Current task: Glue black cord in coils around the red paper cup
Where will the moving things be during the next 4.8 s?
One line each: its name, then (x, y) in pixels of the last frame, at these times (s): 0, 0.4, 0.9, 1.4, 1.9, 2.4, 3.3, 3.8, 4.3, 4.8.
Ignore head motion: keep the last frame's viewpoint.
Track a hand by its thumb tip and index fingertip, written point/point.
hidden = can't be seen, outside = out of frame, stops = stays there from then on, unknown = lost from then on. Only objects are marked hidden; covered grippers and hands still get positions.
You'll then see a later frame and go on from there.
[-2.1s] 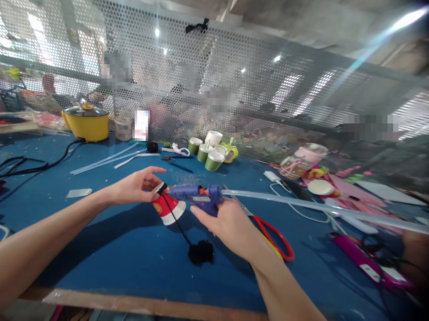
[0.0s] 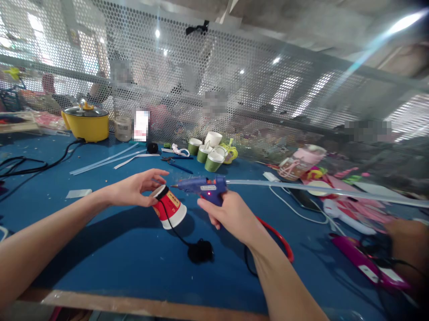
red paper cup: (169, 208) (167, 206) (168, 207) (165, 202) (171, 211) (175, 213) (174, 216) (170, 216) stops
bundle of black cord: (200, 251) (200, 251) (200, 251) (195, 242) (190, 233) (193, 229) hidden hidden hidden hidden
left hand: (157, 202)/(169, 177) (156, 199)/(168, 175) (157, 201)/(168, 177) (157, 200)/(168, 174) (160, 206)/(173, 182) (163, 208)/(174, 183) (160, 212)/(176, 188) (170, 216)/(176, 185) (173, 214)/(178, 186) (169, 217)/(178, 187)
right hand: (198, 200)/(206, 205) (203, 184)/(207, 193) (202, 187)/(207, 195) (169, 214)/(172, 211) (181, 199)/(183, 205) (182, 192)/(182, 198) (179, 195)/(180, 201) (179, 196)/(179, 202) (177, 199)/(177, 205) (177, 198)/(177, 205)

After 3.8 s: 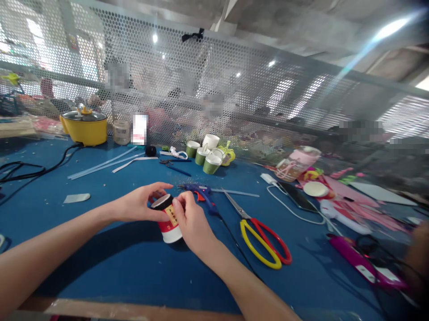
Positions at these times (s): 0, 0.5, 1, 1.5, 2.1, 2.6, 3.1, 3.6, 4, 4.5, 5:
red paper cup: (168, 219) (167, 218) (166, 219) (164, 219) (164, 212) (162, 205) (170, 209) (170, 209) (171, 205) stops
blue hot glue gun: (202, 192) (202, 192) (202, 192) (202, 192) (202, 192) (202, 192) (200, 191) (209, 177) (217, 184) (207, 198) (205, 199)
bundle of black cord: hidden hidden hidden hidden (182, 231) (200, 243) (199, 238) stops
left hand: (168, 220)/(174, 189) (171, 218)/(176, 190) (166, 221)/(175, 190) (166, 211)/(172, 190) (162, 205)/(170, 185) (157, 199)/(164, 182) (162, 205)/(170, 186) (162, 205)/(170, 184) (165, 200)/(168, 180) stops
right hand: (176, 199)/(177, 205) (175, 202)/(175, 208) (174, 202)/(175, 208) (173, 203)/(173, 209) (175, 203)/(180, 212) (192, 210)/(191, 215) (205, 202)/(207, 202) (212, 185)/(211, 191) (204, 196)/(201, 201) (197, 208)/(206, 222) (196, 209)/(198, 218)

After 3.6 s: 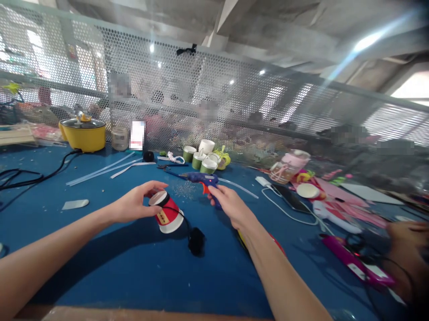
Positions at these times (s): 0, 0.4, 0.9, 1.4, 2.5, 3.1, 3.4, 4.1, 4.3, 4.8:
blue hot glue gun: (204, 181) (210, 188) (201, 201) (200, 202) (202, 202) (201, 200) (199, 204) (201, 202) (202, 201) (201, 195)
right hand: (208, 188)/(207, 195) (200, 199)/(197, 204) (193, 210)/(202, 224) (192, 212)/(194, 220) (194, 211)/(201, 222) (195, 211)/(203, 224) (192, 213)/(195, 223) (193, 213)/(200, 226) (194, 211)/(202, 223) (194, 205)/(198, 215)

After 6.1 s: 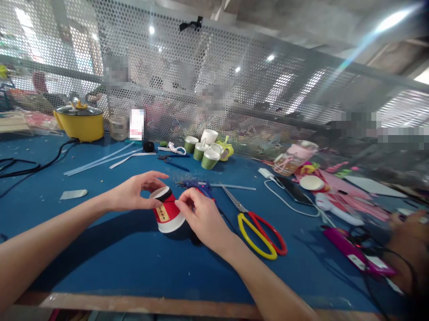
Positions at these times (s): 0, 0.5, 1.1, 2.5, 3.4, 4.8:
red paper cup: (168, 210) (173, 222) (176, 223) (175, 223) (177, 213) (176, 221)
left hand: (161, 204)/(168, 180) (165, 217)/(176, 190) (166, 216)/(176, 192) (163, 219)/(179, 195) (158, 177)/(155, 186) (162, 216)/(177, 193)
right hand: (178, 201)/(180, 207) (183, 199)/(179, 203) (185, 201)/(184, 208) (182, 198)/(183, 206) (189, 192)/(188, 199) (204, 195)/(205, 197)

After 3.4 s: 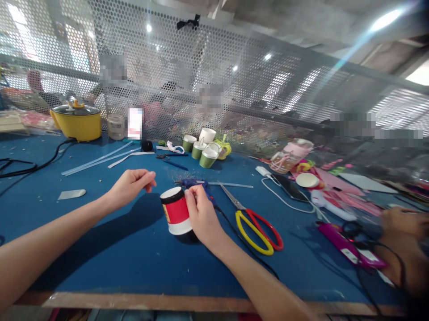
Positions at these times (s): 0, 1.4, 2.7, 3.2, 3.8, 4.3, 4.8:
red paper cup: (176, 211) (175, 219) (167, 199) (167, 199) (167, 201) stops
blue hot glue gun: (199, 185) (198, 186) (205, 192) stops
bundle of black cord: (189, 237) (195, 229) stops
left hand: (157, 175)/(154, 185) (161, 214)/(175, 192) (156, 197)/(164, 177) (157, 196)/(163, 176) (157, 199)/(165, 176) (155, 201)/(167, 177) (154, 202)/(167, 175)
right hand: (188, 190)/(187, 198) (203, 193)/(204, 196) (196, 200)/(201, 210) (194, 201)/(193, 206) (196, 202)/(196, 207) (197, 202)/(198, 208) (198, 201)/(200, 208)

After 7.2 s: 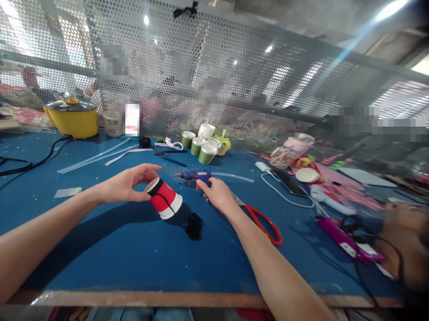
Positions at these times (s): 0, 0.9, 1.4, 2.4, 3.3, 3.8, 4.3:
red paper cup: (164, 199) (166, 208) (171, 215) (169, 217) (166, 215) stops
left hand: (151, 197)/(162, 170) (154, 204)/(167, 176) (158, 211)/(173, 181) (154, 213)/(174, 189) (163, 215)/(172, 183) (164, 207)/(172, 181) (161, 203)/(172, 182)
right hand: (198, 180)/(201, 189) (178, 195)/(182, 200) (178, 194)/(182, 200) (175, 195)/(177, 202) (175, 195)/(176, 201) (173, 196)/(174, 202) (172, 199)/(172, 205)

